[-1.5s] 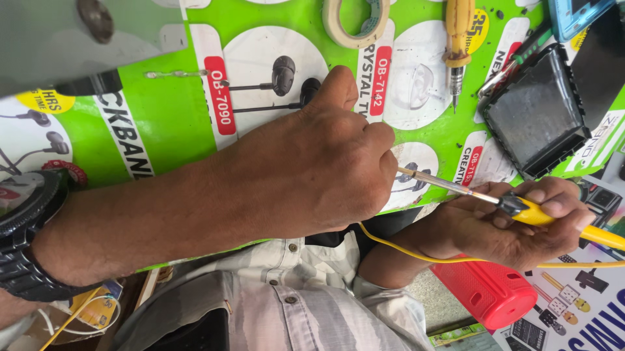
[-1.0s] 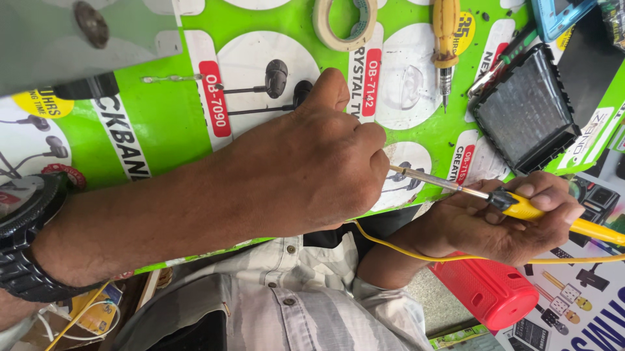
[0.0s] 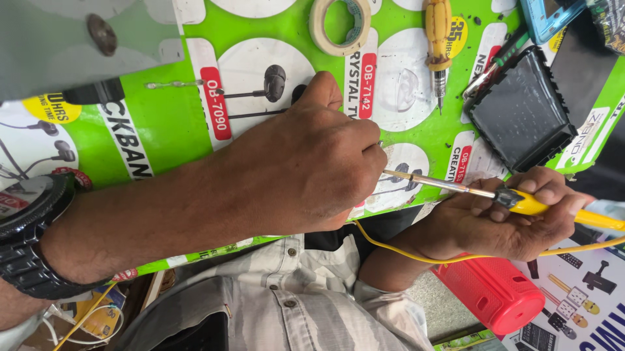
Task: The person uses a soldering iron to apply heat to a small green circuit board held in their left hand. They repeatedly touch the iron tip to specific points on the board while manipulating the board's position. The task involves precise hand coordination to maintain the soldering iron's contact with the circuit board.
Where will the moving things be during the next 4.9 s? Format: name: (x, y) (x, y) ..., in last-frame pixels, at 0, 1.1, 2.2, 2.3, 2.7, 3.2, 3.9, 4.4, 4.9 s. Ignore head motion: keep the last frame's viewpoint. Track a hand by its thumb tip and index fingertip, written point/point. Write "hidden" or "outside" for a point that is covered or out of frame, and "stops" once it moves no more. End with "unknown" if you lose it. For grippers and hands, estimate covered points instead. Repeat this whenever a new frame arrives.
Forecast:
yellow soldering iron: (527, 203) (522, 200) (519, 202) (521, 202) (521, 202) (522, 203) (524, 189) (528, 181) (527, 183)
right hand: (587, 220)/(543, 198) (582, 215)/(537, 198) (578, 221)/(535, 202) (580, 219)/(537, 202) (573, 221)/(532, 205) (583, 222)/(537, 202) (573, 204)/(548, 179) (579, 190)/(551, 169) (588, 186)/(548, 174)

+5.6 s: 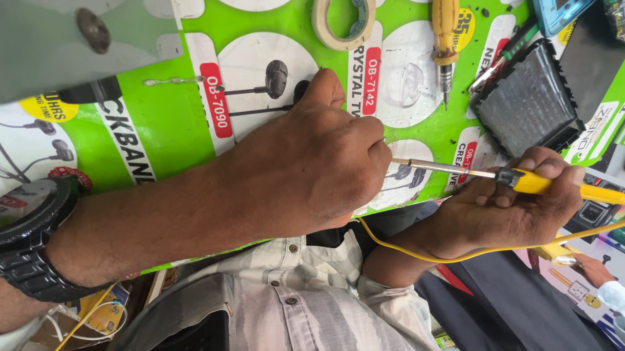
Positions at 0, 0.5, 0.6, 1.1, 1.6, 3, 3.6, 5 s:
left hand: (357, 186)/(351, 165) (355, 188)/(348, 166) (356, 187)/(348, 167) (357, 187)/(347, 166) (359, 184)/(348, 167) (359, 173)/(349, 151) (365, 181)/(352, 152) (358, 173)/(348, 151)
right hand: (591, 188)/(548, 175) (589, 189)/(551, 175) (587, 189)/(552, 174) (592, 189)/(552, 179) (581, 199)/(559, 172) (581, 206)/(577, 168) (583, 197)/(551, 174) (592, 194)/(556, 175)

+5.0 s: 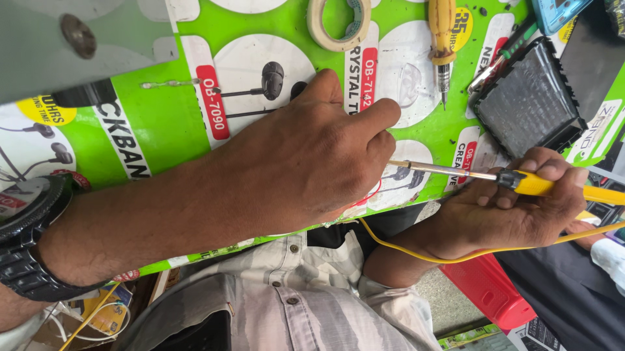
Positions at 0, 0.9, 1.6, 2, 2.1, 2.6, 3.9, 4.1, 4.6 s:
right hand: (591, 192)/(554, 173) (592, 191)/(557, 175) (595, 194)/(556, 176) (595, 193)/(554, 177) (594, 193)/(553, 177) (592, 196)/(554, 176) (580, 184)/(554, 167) (590, 185)/(558, 170) (590, 184)/(557, 170)

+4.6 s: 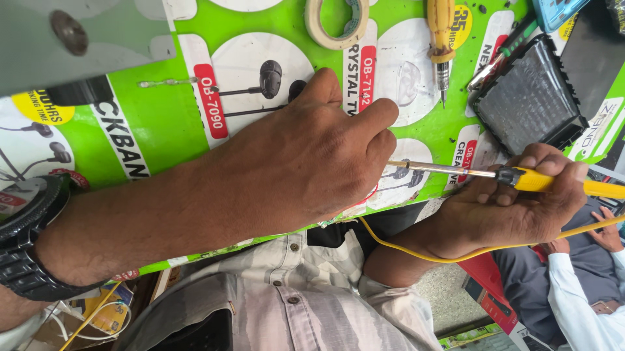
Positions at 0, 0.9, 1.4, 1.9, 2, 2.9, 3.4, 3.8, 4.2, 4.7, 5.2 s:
yellow soldering iron: (530, 180) (540, 174) (549, 146) (542, 158) (541, 169) (559, 174) (550, 177) (546, 175) (548, 173) (553, 166) (550, 167)
small green circuit board with wires: (333, 218) (328, 229) (326, 192) (333, 173) (335, 176) (372, 209) (364, 208) stops
left hand: (355, 168)/(340, 145) (358, 192)/(347, 156) (370, 147)/(359, 126) (383, 132)/(379, 109) (386, 137)/(382, 115) (411, 156)/(401, 137) (397, 156)/(389, 141) (395, 159)/(389, 140) (396, 158)/(390, 140) (393, 162)/(385, 143) (396, 164)/(385, 146)
right hand: (590, 183)/(557, 170) (602, 175)/(567, 165) (612, 138)/(566, 137) (601, 158)/(565, 152) (603, 172)/(567, 163) outside/(591, 165) (620, 188)/(576, 173) (616, 182)/(574, 170) (619, 179)/(575, 164) (619, 167)/(574, 157) (619, 170)/(576, 159)

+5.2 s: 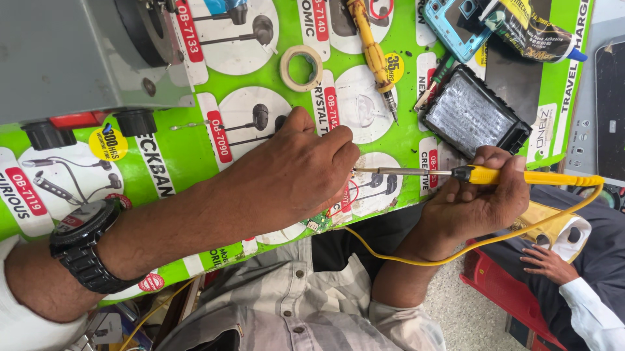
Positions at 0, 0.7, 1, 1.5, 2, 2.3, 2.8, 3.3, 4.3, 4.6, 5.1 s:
left hand: (343, 182)/(332, 169) (344, 185)/(333, 169) (343, 185)/(331, 169) (337, 183)/(325, 170) (335, 179)/(326, 169) (335, 179)/(328, 169) (336, 185)/(326, 170) (336, 187)/(326, 171) (335, 182)/(329, 168) (335, 184)/(328, 169) (327, 178)/(321, 171)

